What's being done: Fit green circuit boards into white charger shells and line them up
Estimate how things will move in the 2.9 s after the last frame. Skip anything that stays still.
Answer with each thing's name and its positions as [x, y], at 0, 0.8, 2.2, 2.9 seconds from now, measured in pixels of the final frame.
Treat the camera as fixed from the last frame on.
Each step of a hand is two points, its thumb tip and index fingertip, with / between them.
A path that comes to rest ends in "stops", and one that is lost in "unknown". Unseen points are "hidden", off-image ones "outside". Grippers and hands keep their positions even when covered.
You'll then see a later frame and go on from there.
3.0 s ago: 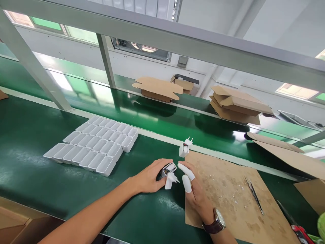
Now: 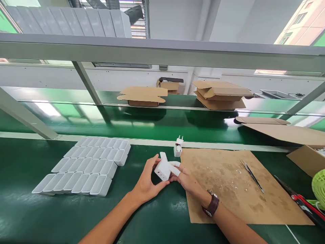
white charger shell: [162, 171] [160, 166] [172, 150] [172, 150]
green circuit board with plug: [164, 159] [162, 159] [172, 145] [172, 145]
white charger shell: [121, 157] [121, 157] [120, 156] [160, 165]
left hand: [168, 180]/[158, 156] [159, 170]/[155, 155] [124, 159]/[125, 161] [162, 174]/[159, 154]
right hand: [168, 166]/[164, 166] [180, 157]/[174, 154] [186, 164]/[179, 164] [179, 175]/[168, 173]

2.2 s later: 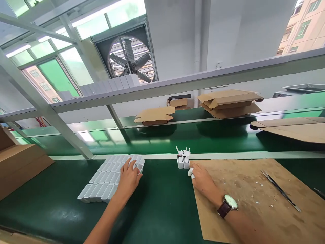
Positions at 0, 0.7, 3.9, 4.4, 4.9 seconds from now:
white charger shell: [136, 169] [170, 177] stops
left hand: [139, 172]/[140, 173] [172, 185]/[168, 166] unknown
right hand: [196, 176]/[189, 176] [190, 187]/[179, 186] [175, 201]/[172, 198] stops

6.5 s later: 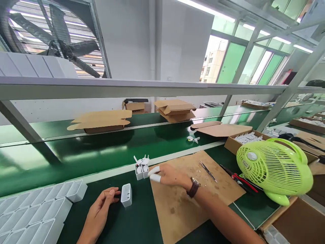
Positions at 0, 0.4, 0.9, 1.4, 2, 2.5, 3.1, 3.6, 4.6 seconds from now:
white charger shell: [126, 195] [126, 195] [126, 195] [119, 196] [121, 197] [123, 203] [126, 203] [126, 204] [131, 204]
green circuit board with plug: [190, 139] [186, 140] [175, 140] [121, 207] [116, 207] [110, 204] [110, 202] [114, 200] [110, 204]
left hand: [113, 189]/[117, 189] [117, 188]/[119, 187] [119, 190]/[122, 185] [122, 202]/[118, 185] [124, 204]/[117, 185] [126, 209]/[121, 186] [126, 210]/[123, 187] stops
right hand: [153, 177]/[149, 177] [178, 145]/[181, 139] [177, 140]/[177, 141] [140, 189]/[140, 198] [144, 201]/[135, 190] [142, 206]/[132, 193] [141, 206]/[131, 190] [142, 206]/[132, 189] [139, 208]/[128, 199]

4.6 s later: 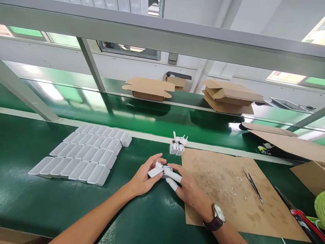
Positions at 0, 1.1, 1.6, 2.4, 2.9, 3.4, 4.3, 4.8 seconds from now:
white charger shell: [166, 171] [166, 172] [167, 172] [167, 172] [166, 172] [165, 171] [165, 145] [166, 147]
green circuit board with plug: [164, 169] [161, 171] [162, 171] [162, 162] [164, 160] [169, 157] [165, 138] [168, 141]
left hand: [162, 173]/[163, 155] [162, 174]/[162, 155] [162, 175]/[162, 158] [167, 183]/[161, 156] [167, 182]/[162, 158] [168, 184]/[163, 158] [165, 148]/[162, 136] unknown
right hand: [171, 178]/[165, 166] [172, 177]/[165, 165] [170, 177]/[163, 165] [172, 169]/[163, 174] [172, 169]/[164, 172] [171, 170]/[166, 165] [172, 170]/[171, 171] [171, 171]/[171, 171]

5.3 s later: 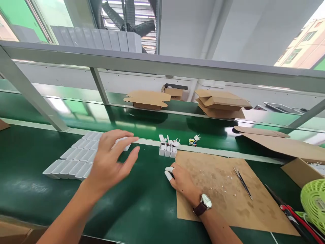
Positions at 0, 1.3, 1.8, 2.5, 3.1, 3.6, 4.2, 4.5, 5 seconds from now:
green circuit board with plug: [192, 142] [182, 137] [188, 178] [172, 172] [167, 171] [163, 172] [156, 169] stops
left hand: [134, 147]/[134, 140] [153, 177]/[153, 175] [157, 181]/[156, 179] [153, 179]/[159, 165] [151, 178]/[156, 158] [154, 178]/[155, 157] [152, 174]/[153, 154] stops
right hand: [167, 170]/[166, 172] [182, 138]/[183, 138] [200, 174]/[201, 167] [178, 173]/[174, 168] [175, 173]/[168, 161] [172, 175]/[167, 162] [167, 176]/[160, 163] stops

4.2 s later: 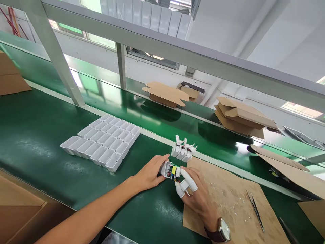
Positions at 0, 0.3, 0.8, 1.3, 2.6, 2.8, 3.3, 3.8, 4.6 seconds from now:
white charger shell: [166, 169] [166, 170] [166, 171] [166, 171] [169, 175] [173, 175] [173, 173] [171, 175] [170, 175]
left hand: [164, 174]/[170, 156] [164, 174]/[171, 156] [163, 174]/[172, 157] [163, 175]/[173, 158] [168, 183]/[175, 162] [166, 179]/[173, 161] [171, 179]/[167, 152] [169, 176]/[168, 153] [168, 175]/[169, 155]
right hand: [181, 182]/[180, 168] [182, 182]/[182, 168] [181, 183]/[181, 168] [182, 183]/[182, 167] [176, 185]/[179, 168] [179, 181]/[177, 169] [177, 179]/[175, 169] [174, 181]/[171, 171] [173, 180]/[172, 170]

